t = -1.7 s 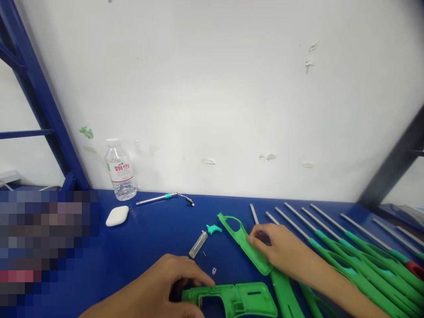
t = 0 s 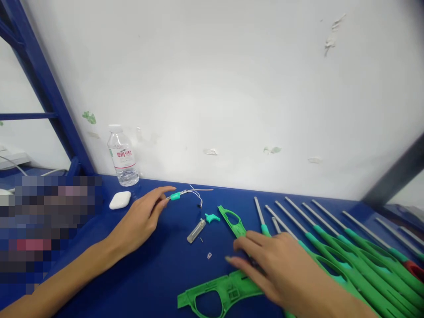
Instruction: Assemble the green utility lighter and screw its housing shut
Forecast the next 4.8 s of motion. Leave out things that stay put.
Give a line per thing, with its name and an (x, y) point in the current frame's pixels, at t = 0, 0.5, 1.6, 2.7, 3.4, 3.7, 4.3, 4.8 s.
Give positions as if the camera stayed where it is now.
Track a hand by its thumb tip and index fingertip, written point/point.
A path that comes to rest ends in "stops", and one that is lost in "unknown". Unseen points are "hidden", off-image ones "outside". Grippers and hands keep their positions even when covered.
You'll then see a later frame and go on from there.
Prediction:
metal nozzle tube with teal collar and wires: (174, 196) (200, 234) (205, 249) (210, 260) (189, 258) (190, 256) (192, 256) (193, 261)
small dark-handled screwdriver: hidden (264, 252) (267, 275) (259, 302) (254, 267) hidden hidden hidden
left hand: (169, 197)/(175, 191) (181, 237)/(203, 224) (185, 253)/(207, 240) (192, 268)/(221, 250) (191, 267)/(201, 245) (195, 264)/(206, 247) (194, 264)/(207, 246) (195, 270)/(209, 251)
right hand: (229, 260)/(236, 259) (229, 247)/(227, 224) (249, 248)/(227, 244) (239, 262)/(221, 260) (222, 264)/(215, 242) (235, 253)/(218, 253) (239, 251)/(213, 253) (225, 260)/(219, 266)

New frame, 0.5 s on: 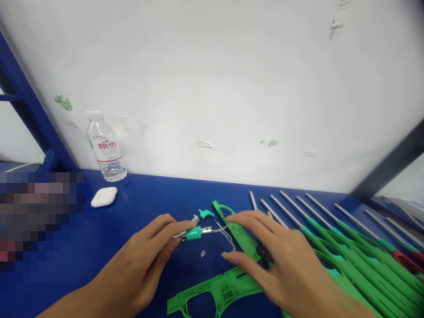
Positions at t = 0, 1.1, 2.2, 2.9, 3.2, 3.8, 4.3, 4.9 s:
metal nozzle tube with teal collar and wires: (193, 233) (199, 250) (204, 263) (181, 260) (182, 260) (183, 260) (184, 264) (184, 260)
small dark-handled screwdriver: (264, 254) (266, 278) (259, 311) (253, 270) hidden hidden hidden hidden
left hand: (171, 239)/(196, 224) (175, 256)/(201, 241) (183, 277)/(217, 254) (183, 273)/(194, 247) (187, 270)/(199, 250) (186, 269)/(200, 247) (187, 275)/(203, 253) (187, 269)/(199, 250)
right hand: (225, 250)/(223, 222) (247, 248)/(222, 245) (236, 265)/(216, 263) (217, 268)/(209, 244) (232, 256)/(212, 258) (237, 254)/(207, 259) (220, 263)/(214, 270) (244, 252)/(214, 259)

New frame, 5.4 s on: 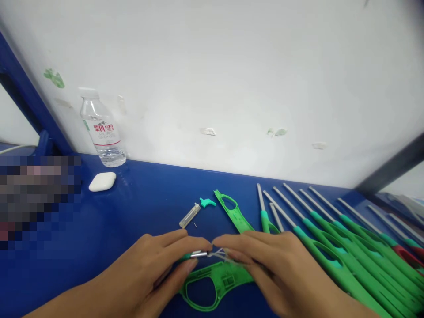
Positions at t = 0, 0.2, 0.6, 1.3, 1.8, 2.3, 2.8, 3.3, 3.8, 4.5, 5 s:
green housing base half: (223, 277) (223, 277) (223, 277) (223, 277) (223, 277) (223, 277) (223, 277) (223, 277) (223, 277) (201, 282) (200, 284)
metal nozzle tube with teal collar and wires: (187, 256) (188, 257) (184, 252) (183, 245) (181, 245) (184, 252) (188, 268) (187, 269) (175, 283) (153, 295) (150, 302)
small dark-handled screwdriver: hidden (260, 260) (261, 261) (266, 261) (267, 262) (263, 267) (255, 282) (249, 287) (242, 296) (230, 311) (228, 310)
left hand: (191, 262)/(213, 249) (190, 261)/(214, 251) (192, 260)/(211, 245) (188, 253)/(204, 236) (188, 254)/(205, 239) (191, 257)/(209, 246) (187, 269)/(196, 263) (185, 262)/(193, 269) (181, 277)/(181, 275) (181, 296)/(180, 276) (176, 308)/(174, 287)
right hand: (238, 253)/(207, 248) (226, 254)/(213, 246) (221, 258)/(213, 244) (231, 244)/(209, 232) (231, 243)/(213, 244) (229, 246)/(216, 253) (219, 263)/(212, 272) (216, 264)/(210, 270) (206, 276)/(204, 283) (192, 313)/(193, 274) (194, 314)/(195, 278)

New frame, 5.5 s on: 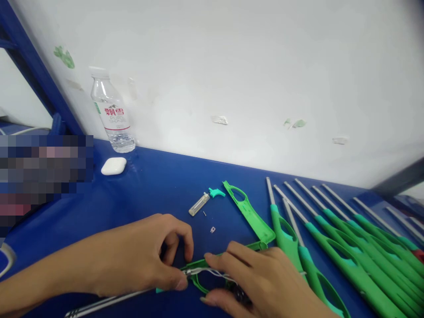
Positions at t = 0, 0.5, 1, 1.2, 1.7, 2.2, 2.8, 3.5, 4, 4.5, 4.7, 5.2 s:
green housing base half: (216, 269) (215, 271) (216, 271) (217, 271) (230, 263) (225, 268) (222, 269) (220, 271) (222, 272) (230, 281) (230, 282) (229, 277)
metal nozzle tube with teal collar and wires: (161, 288) (161, 288) (164, 282) (165, 281) (162, 280) (156, 278) (159, 275) stops
teal plastic trigger: (216, 193) (216, 193) (216, 193) (216, 193) (216, 193) (216, 193) (216, 193) (216, 193) (216, 193) (216, 193) (217, 193) (210, 204)
small dark-handled screwdriver: (242, 296) (242, 296) (242, 293) (243, 294) (263, 261) (267, 289) hidden hidden hidden hidden hidden hidden
left hand: (188, 288)/(186, 267) (191, 292)/(189, 262) (197, 286)/(189, 262) (198, 286)/(188, 262) (195, 283)/(184, 262) (193, 293)/(179, 266) (192, 217)/(209, 216) (188, 205)/(195, 207) (185, 192)/(193, 195) (206, 186)/(211, 179) (224, 199)/(228, 189) (213, 198)/(212, 200)
right hand: (200, 292)/(207, 262) (199, 293)/(208, 264) (200, 294)/(206, 262) (201, 295)/(207, 263) (217, 277)/(226, 248) (230, 294)/(232, 294) (225, 290)/(228, 287) (221, 288)/(225, 286) (223, 292)/(228, 286) (224, 295)/(230, 280) (225, 293)/(230, 279) (225, 287)/(231, 278)

